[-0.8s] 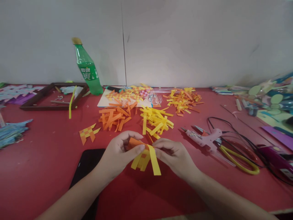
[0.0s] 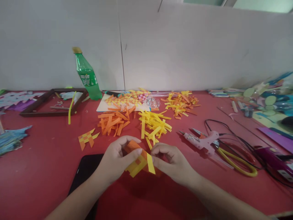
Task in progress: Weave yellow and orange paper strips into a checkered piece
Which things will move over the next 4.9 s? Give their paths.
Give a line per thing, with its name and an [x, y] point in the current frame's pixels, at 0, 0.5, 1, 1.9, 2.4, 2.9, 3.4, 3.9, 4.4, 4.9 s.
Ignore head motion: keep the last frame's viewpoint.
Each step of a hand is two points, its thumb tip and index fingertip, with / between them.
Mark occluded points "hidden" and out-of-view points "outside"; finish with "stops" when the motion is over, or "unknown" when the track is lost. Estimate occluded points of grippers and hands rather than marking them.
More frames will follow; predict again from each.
yellow and orange woven paper piece with loose strip ends: [141, 158] [145, 158] [145, 158] [145, 157] [147, 159] [147, 157] [145, 158] [140, 149] [141, 147] [139, 146]
pink hot glue gun: [202, 142] [202, 142] [202, 142] [202, 142] [202, 142] [202, 142] [202, 142] [202, 142] [203, 142] [225, 160]
left hand: [142, 149]/[139, 143] [142, 149]/[139, 146] [142, 149]/[139, 145] [141, 149]/[140, 145] [144, 151]/[142, 147] [148, 156]/[141, 140] [145, 155]/[142, 141] [137, 143]/[130, 136] [137, 142]/[132, 135] [135, 139]/[129, 131]
right hand: [149, 156]/[152, 162] [153, 149]/[154, 156] [152, 151]/[151, 156] [151, 153]/[149, 147] [154, 153]/[150, 154] [155, 149]/[156, 150] [150, 154]/[148, 146] [174, 136]/[172, 138] [214, 140]/[200, 136] [217, 158]/[197, 147]

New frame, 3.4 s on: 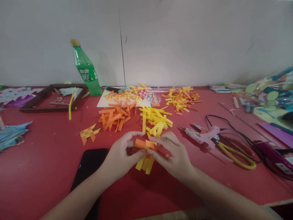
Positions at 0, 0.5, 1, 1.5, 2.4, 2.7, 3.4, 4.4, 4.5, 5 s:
yellow and orange woven paper piece with loose strip ends: [146, 152] [141, 143] [142, 142] [140, 141] [140, 143] stops
pink hot glue gun: [203, 136] [203, 136] [203, 137] [227, 152] [170, 146] [170, 145] [172, 147] stops
left hand: [147, 149]/[143, 136] [139, 137]/[131, 131] [138, 137]/[133, 130] [136, 134]/[130, 126] [140, 137]/[130, 126] [140, 137]/[131, 126] [139, 139]/[132, 127] stops
right hand: [152, 148]/[149, 140] [176, 131]/[174, 132] [214, 135]/[200, 131] [220, 151]/[199, 141] [170, 145]/[166, 145] [171, 145]/[166, 146] [172, 146]/[169, 146] [174, 148]/[174, 150] [174, 148]/[174, 150] [175, 148]/[176, 151]

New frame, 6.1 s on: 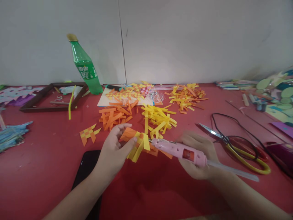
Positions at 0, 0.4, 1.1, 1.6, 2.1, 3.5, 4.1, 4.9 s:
yellow and orange woven paper piece with loose strip ends: [140, 144] [140, 144] [139, 144] [139, 146] [146, 153] [148, 153] stops
pink hot glue gun: [180, 151] [179, 151] [207, 151] [213, 150] stops
left hand: [137, 135]/[131, 126] [138, 135]/[131, 126] [139, 136]/[129, 126] [141, 138]/[133, 129] [147, 145]/[141, 136] [150, 149]/[142, 136] [152, 154]/[143, 136] [153, 155]/[144, 134]
right hand: [181, 150]/[181, 154] [181, 151]/[183, 155] [223, 147]/[205, 143] [170, 141]/[155, 145] [171, 146]/[152, 140] [160, 153]/[159, 157] [158, 155]/[162, 157] [157, 155]/[164, 153]

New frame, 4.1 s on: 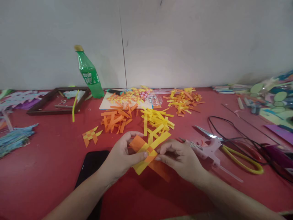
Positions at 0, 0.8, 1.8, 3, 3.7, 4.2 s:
left hand: [150, 153]/[142, 137] [151, 155]/[143, 136] [153, 154]/[143, 137] [150, 146]/[140, 133] [149, 148]/[140, 136] [152, 157]/[145, 138]
right hand: [155, 155]/[160, 157] [155, 155]/[162, 153] [154, 157]/[159, 156] [154, 152]/[157, 161] [154, 153]/[154, 154] [154, 158]/[153, 159]

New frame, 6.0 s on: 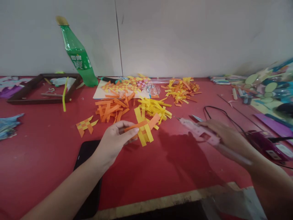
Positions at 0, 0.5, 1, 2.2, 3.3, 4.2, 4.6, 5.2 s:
yellow and orange woven paper piece with loose strip ends: [144, 130] [146, 134] [146, 134] [146, 142] [145, 143] [147, 139] [145, 139] [148, 142]
pink hot glue gun: [201, 131] [177, 154] [174, 150] [180, 160] [182, 159] [187, 159] [197, 130] [200, 125]
left hand: [139, 128]/[133, 128] [142, 132]/[140, 128] [142, 132]/[140, 128] [144, 135]/[145, 131] [144, 135]/[143, 128] [143, 137]/[146, 130] [142, 132]/[141, 127] [148, 138]/[145, 135]
right hand: [203, 134]/[195, 128] [173, 154]/[169, 145] [175, 151]/[170, 148] [180, 153]/[175, 151] [181, 151]/[176, 150] [184, 156]/[179, 147] [205, 128]/[196, 127] [153, 134]/[150, 131]

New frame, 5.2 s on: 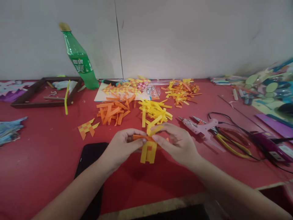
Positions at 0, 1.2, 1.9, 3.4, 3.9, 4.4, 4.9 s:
yellow and orange woven paper piece with loose strip ends: [149, 144] [146, 146] [147, 144] [147, 144] [146, 144] [146, 151] [147, 150]
left hand: [149, 140]/[146, 137] [148, 137]/[146, 134] [146, 137]/[145, 133] [154, 144]/[149, 135] [150, 143]/[145, 135] [155, 151]/[149, 134] [153, 147]/[148, 129]
right hand: [154, 136]/[151, 133] [153, 148]/[147, 145] [160, 148]/[152, 142] [152, 144]/[156, 148] [153, 143]/[154, 147] [154, 152]/[161, 154] [153, 147]/[160, 151]

